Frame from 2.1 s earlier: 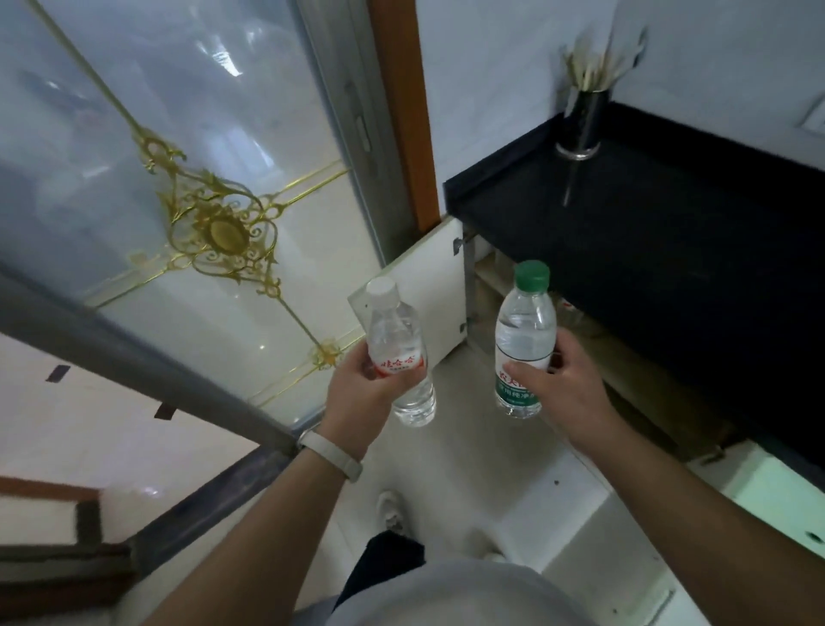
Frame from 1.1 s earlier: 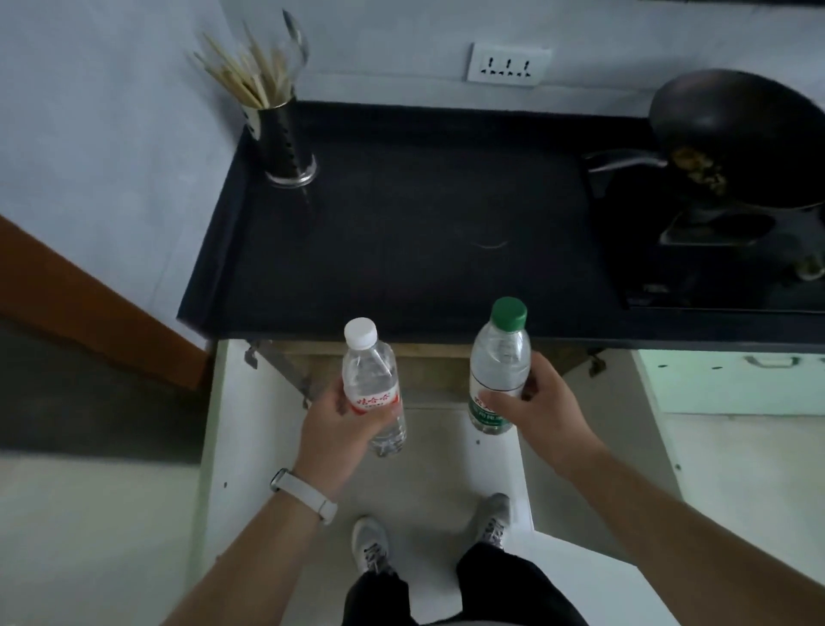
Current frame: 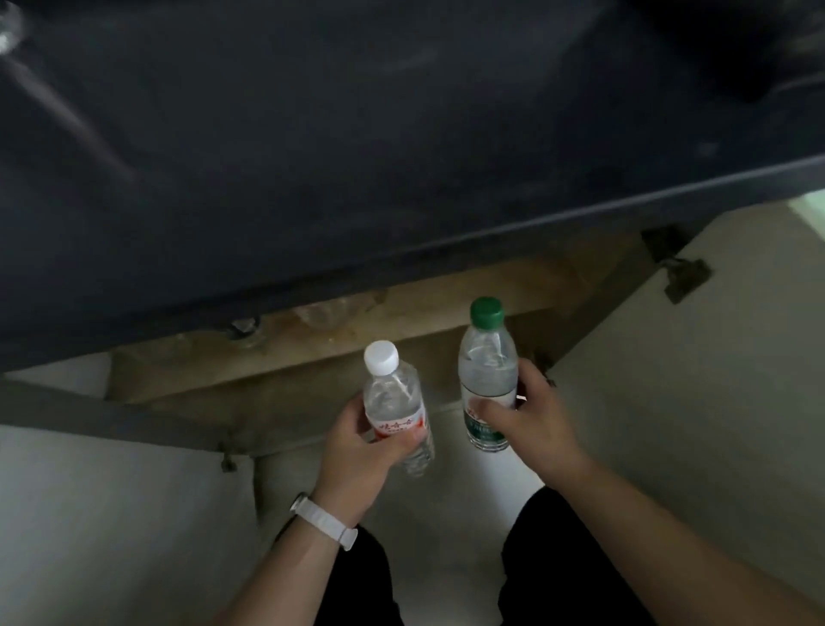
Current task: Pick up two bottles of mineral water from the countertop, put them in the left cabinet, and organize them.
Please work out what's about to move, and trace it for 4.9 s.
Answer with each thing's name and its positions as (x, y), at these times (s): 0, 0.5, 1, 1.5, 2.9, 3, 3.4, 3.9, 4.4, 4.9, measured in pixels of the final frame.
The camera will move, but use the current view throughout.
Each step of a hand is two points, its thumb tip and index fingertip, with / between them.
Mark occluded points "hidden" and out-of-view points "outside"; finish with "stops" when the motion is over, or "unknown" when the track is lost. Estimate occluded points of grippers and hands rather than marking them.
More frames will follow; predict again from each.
red-label water bottle with white cap: (397, 410) (411, 372) (446, 276) (479, 208) (489, 191) stops
green-capped water bottle: (489, 377) (478, 346) (530, 267) (532, 215) (549, 190) (549, 190) (546, 201) stops
red-label water bottle with white cap: hidden (345, 213) (345, 213) (345, 213) (345, 213) (345, 213) (345, 213) (345, 213) (343, 202) (389, 207)
red-label water bottle with white cap: (329, 311) (329, 311) (329, 311) (329, 311) (329, 311) (329, 311) (329, 311) (329, 311) (299, 277) (327, 251)
left hand: (420, 441)/(399, 403) (428, 393)/(410, 355) (472, 294)/(450, 250) (502, 222)/(482, 198) (506, 240)/(478, 205) (505, 241)/(480, 205) (470, 276)/(448, 234) (327, 301)/(313, 297) (341, 305)/(293, 274) (362, 275)/(323, 251)
right hand: (470, 404)/(486, 366) (466, 367)/(478, 338) (510, 281)/(533, 254) (516, 227)/(533, 201) (520, 234)/(555, 206) (520, 235)/(555, 206) (506, 258)/(541, 226) (356, 263)/(378, 218) (318, 246)/(359, 205) (373, 252)/(398, 214)

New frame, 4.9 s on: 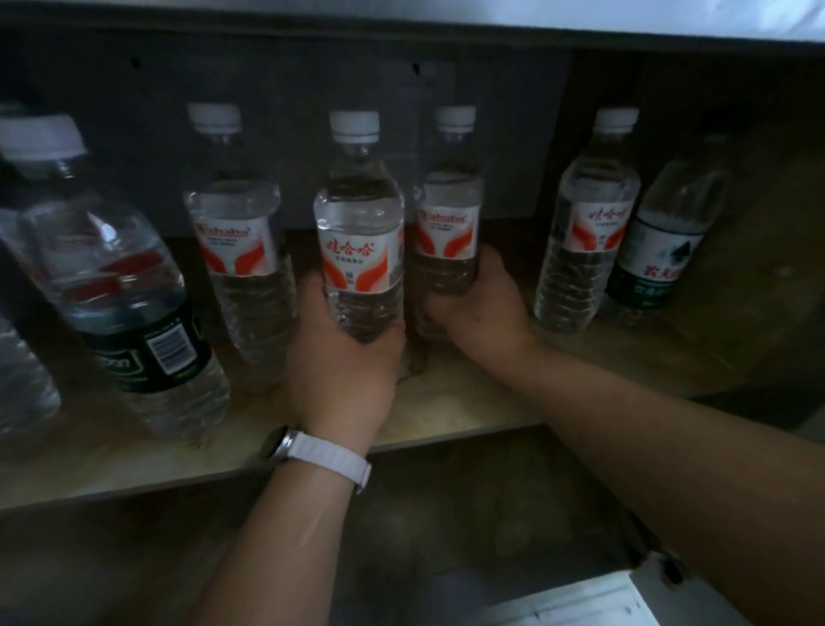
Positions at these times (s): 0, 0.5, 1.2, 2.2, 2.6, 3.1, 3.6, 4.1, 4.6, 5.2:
red-label water bottle with white cap: (447, 230) (491, 226) (504, 225) (494, 228) stops
red-label water bottle with white cap: (360, 248) (408, 225) (416, 225) (422, 231) stops
red-label water bottle with white cap: (240, 243) (240, 243) (240, 243) (229, 243) (233, 238) (322, 238) (328, 226) (323, 232) stops
dark-green-label water bottle with white cap: (116, 290) (116, 290) (116, 290) (124, 279) (132, 272) (216, 239) (225, 231) (219, 239) stops
red-label water bottle with white cap: (30, 246) (30, 246) (30, 246) (30, 246) (30, 246) (30, 246) (30, 246) (30, 246) (30, 246) (60, 258)
red-label water bottle with white cap: (19, 381) (19, 381) (19, 381) (19, 381) (19, 381) (19, 381) (19, 381) (19, 381) outside outside
left hand: (403, 308)/(348, 260) (448, 290)/(380, 249) (446, 300)/(398, 254) (204, 368)/(104, 307) (199, 359)/(125, 314) (266, 305)/(197, 276) (277, 293)/(205, 263) (235, 354)/(191, 315) outside (29, 338)/outside
right hand: (417, 292)/(454, 250) (462, 303)/(475, 259) (471, 292)/(485, 247) (236, 338)/(272, 282) (186, 310)/(254, 265) (290, 308)/(331, 262) (297, 305)/(343, 264) (279, 373)/(327, 283) (76, 370)/(142, 280) (59, 340)/(136, 288)

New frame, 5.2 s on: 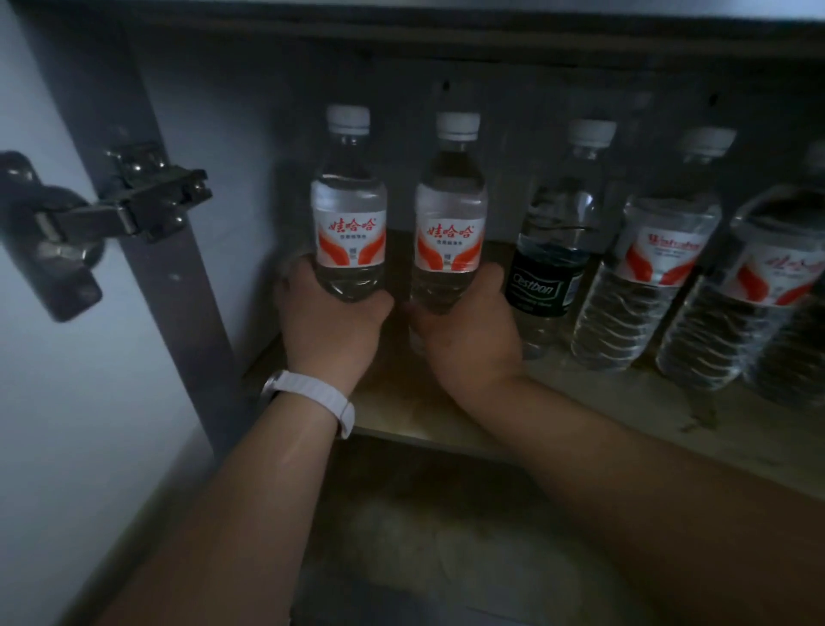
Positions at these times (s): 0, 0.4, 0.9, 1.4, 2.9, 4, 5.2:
red-label water bottle with white cap: (449, 238) (461, 230) (466, 230) (473, 231) hidden hidden hidden
red-label water bottle with white cap: (349, 230) (377, 222) (384, 223) (398, 222) hidden hidden hidden
pale green cabinet door: (77, 426) (77, 426) (77, 426) (77, 426) (77, 426) outside (387, 570)
left hand: (387, 296)/(349, 261) (406, 282)/(389, 254) (406, 284)/(382, 253) (494, 464)/(473, 416) unknown
right hand: (407, 302)/(461, 272) (417, 283)/(473, 268) (416, 316)/(475, 259) (548, 441)/(547, 396) unknown

